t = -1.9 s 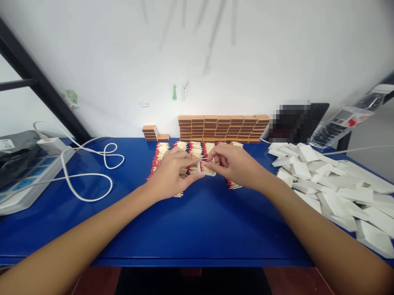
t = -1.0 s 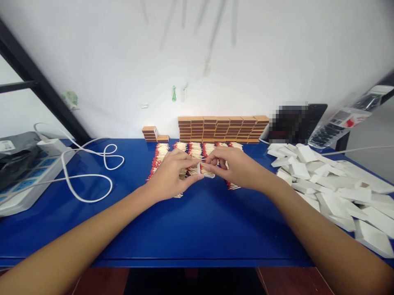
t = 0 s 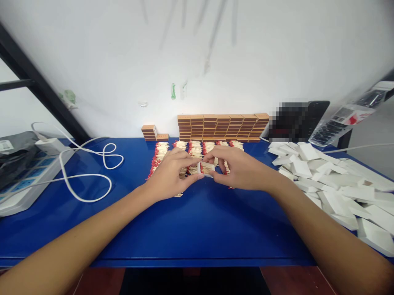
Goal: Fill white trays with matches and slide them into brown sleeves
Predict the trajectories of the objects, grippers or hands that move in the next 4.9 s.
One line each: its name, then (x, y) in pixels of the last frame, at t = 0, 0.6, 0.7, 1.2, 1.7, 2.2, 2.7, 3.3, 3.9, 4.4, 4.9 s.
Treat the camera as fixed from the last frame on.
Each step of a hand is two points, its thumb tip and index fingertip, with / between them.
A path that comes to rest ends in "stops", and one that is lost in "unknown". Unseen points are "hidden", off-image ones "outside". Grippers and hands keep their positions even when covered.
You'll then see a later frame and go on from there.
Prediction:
white matchbox tray: (206, 169) (207, 170) (207, 170) (207, 170) (197, 156) (196, 156) (196, 155) (196, 156) (201, 162) (203, 164) (204, 164)
pinch of red-tipped matches: hidden hidden hidden hidden hidden (210, 170) (209, 170) (209, 172) (204, 161) hidden hidden
left hand: (204, 176)/(204, 164) (205, 176)/(204, 166) (205, 176)/(204, 166) (206, 177)/(206, 167) (198, 162)/(193, 153) (197, 162)/(192, 153) (195, 162)/(191, 153) (197, 163)/(191, 154) (201, 169)/(196, 159) (203, 170)/(200, 161) (204, 172)/(201, 163)
right hand: (209, 174)/(205, 168) (206, 168)/(209, 170) (206, 167)/(209, 170) (206, 171)/(207, 172) (218, 167)/(219, 170) (220, 171)/(219, 175) (219, 174)/(217, 175) (220, 174)/(216, 177) (209, 162)/(213, 166) (208, 166)/(210, 169) (207, 167)/(210, 170)

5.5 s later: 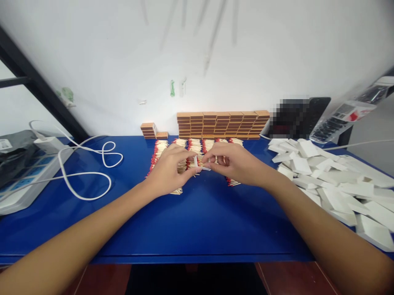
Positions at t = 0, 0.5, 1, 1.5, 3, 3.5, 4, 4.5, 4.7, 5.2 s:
white matchbox tray: (203, 162) (202, 162) (202, 162) (200, 158) (197, 156) (197, 157) (202, 160) (196, 154) stops
left hand: (203, 169)/(201, 159) (202, 169)/(200, 160) (203, 168)/(198, 159) (200, 163)/(196, 156) (197, 162)/(193, 152) (196, 162)/(193, 152) (202, 166)/(199, 157) (197, 160)/(192, 152) stops
right hand: (206, 165)/(203, 168) (207, 166)/(209, 169) (210, 166)/(206, 169) (216, 159)/(211, 162) (216, 170)/(217, 174) (215, 171)/(216, 174) (204, 160)/(206, 163) (216, 164)/(215, 168) (217, 166)/(214, 170) (217, 167)/(213, 170)

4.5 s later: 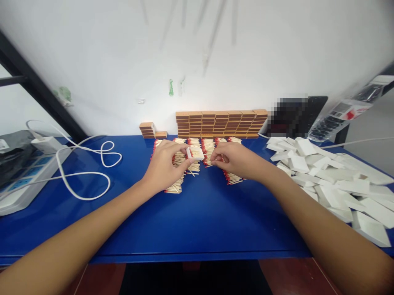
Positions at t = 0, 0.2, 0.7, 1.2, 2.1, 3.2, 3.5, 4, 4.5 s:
pinch of red-tipped matches: hidden (209, 166) (209, 166) (209, 167) (212, 156) hidden hidden hidden hidden
right hand: (215, 163)/(214, 167) (216, 165)/(213, 169) (216, 166)/(212, 169) (215, 168)/(213, 171) (212, 154)/(215, 158) (215, 164)/(215, 167) (216, 166)/(217, 168) (218, 170)/(218, 172) (216, 167)/(217, 171)

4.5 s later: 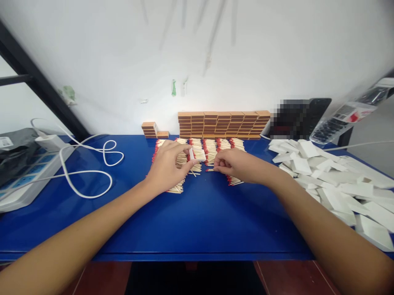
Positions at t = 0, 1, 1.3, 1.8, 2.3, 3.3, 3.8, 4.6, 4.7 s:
white matchbox tray: (198, 155) (197, 156) (204, 160) (204, 159) (199, 156) (201, 157) (197, 154) (196, 156) (198, 157)
pinch of red-tipped matches: (211, 170) (214, 161) (206, 156) hidden hidden hidden hidden hidden hidden
left hand: (196, 160)/(193, 150) (196, 162)/(193, 150) (204, 167)/(201, 155) (203, 165)/(200, 155) (198, 160)/(195, 152) (200, 161)/(196, 153) (196, 159)/(193, 149) (195, 162)/(193, 152) (197, 163)/(194, 152)
right hand: (218, 168)/(218, 172) (220, 164)/(221, 165) (211, 159)/(213, 160) (213, 152)/(214, 156) (219, 168)/(219, 170) (215, 151)/(216, 155) (216, 164)/(217, 166) (213, 157)/(215, 162) (211, 156)/(213, 160)

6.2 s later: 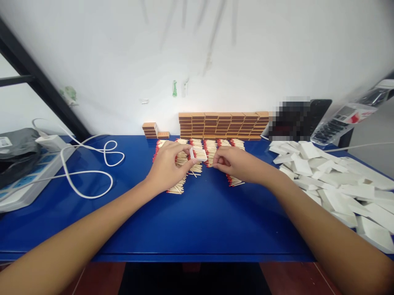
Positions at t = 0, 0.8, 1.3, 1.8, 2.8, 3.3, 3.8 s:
pinch of red-tipped matches: hidden (214, 169) (213, 170) (212, 170) (212, 170) (212, 171) (206, 155)
right hand: (218, 167)/(217, 168) (220, 164)/(218, 167) (219, 167)/(219, 171) (217, 168)/(218, 172) (216, 170)/(216, 172) (219, 168)/(219, 173) (212, 154)/(215, 157)

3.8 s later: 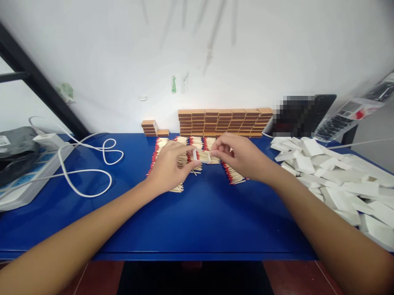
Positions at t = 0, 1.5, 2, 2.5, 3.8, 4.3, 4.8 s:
right hand: (212, 151)/(216, 155) (214, 153)/(218, 157) (219, 169)/(219, 172) (215, 160)/(213, 162) (218, 160)/(220, 165) (218, 170)/(218, 171) (216, 159)/(219, 164)

